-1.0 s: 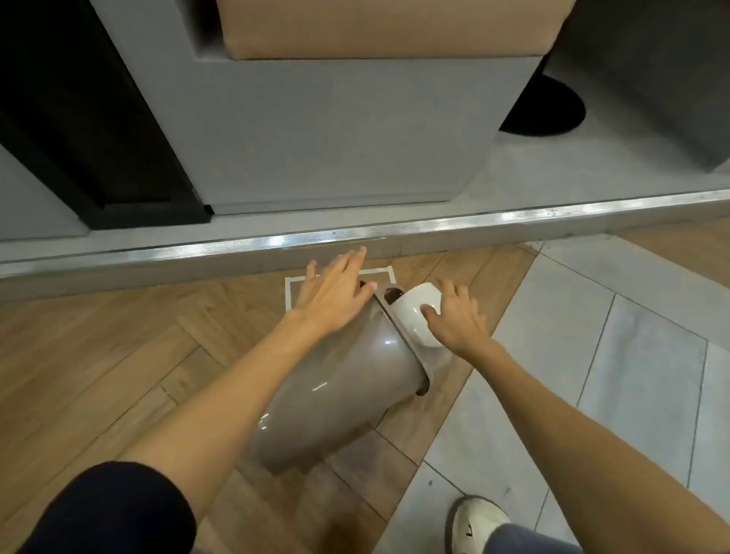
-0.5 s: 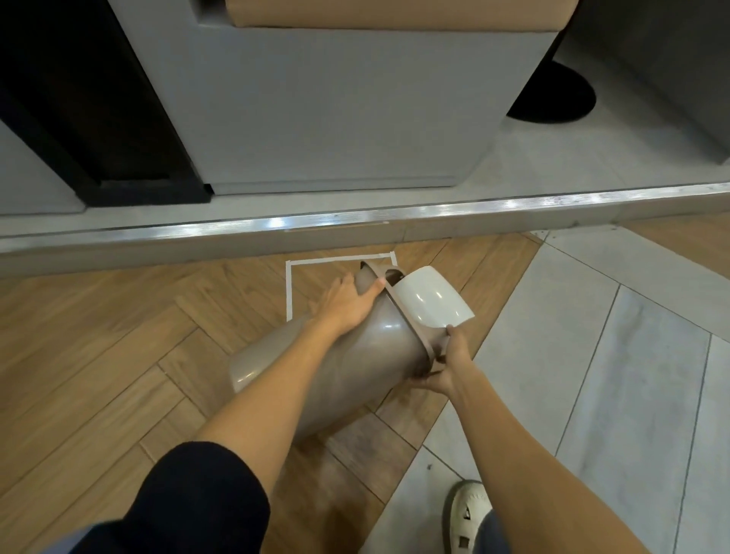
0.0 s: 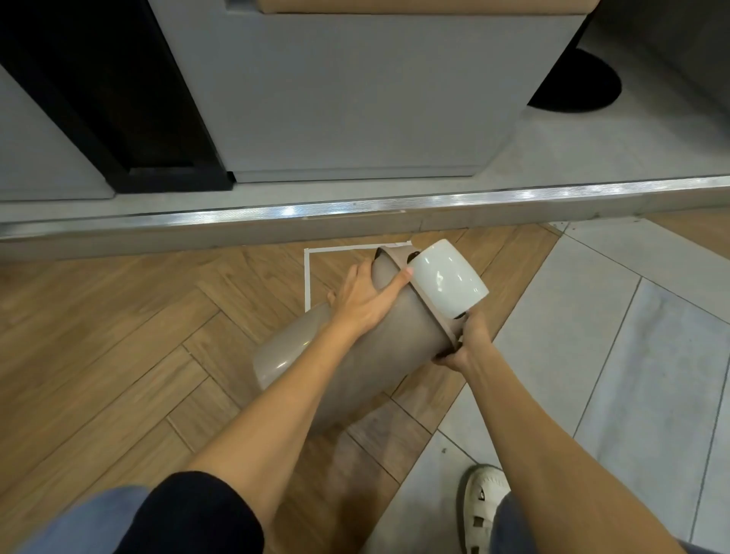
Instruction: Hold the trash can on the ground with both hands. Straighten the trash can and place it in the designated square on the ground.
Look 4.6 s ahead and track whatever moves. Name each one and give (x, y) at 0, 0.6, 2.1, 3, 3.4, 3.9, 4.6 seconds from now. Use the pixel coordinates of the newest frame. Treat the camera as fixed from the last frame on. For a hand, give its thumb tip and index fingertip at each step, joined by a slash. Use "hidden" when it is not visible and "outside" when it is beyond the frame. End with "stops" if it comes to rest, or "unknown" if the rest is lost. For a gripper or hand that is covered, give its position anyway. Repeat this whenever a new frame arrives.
taupe trash can with white swing lid: (374, 334) (374, 312) (358, 319) (355, 316) (364, 288) (365, 237) (365, 217)
left hand: (410, 266)/(370, 256) (362, 233)/(341, 243) (348, 310)/(291, 282) (338, 327)/(291, 285) (353, 280)/(309, 244) (350, 224)/(314, 199) (345, 203)/(313, 186)
right hand: (458, 298)/(442, 308) (449, 292)/(482, 262) (445, 270)/(448, 257) (447, 280)/(446, 258) (449, 241)/(451, 224) (432, 185)/(437, 175) (425, 169)/(431, 159)

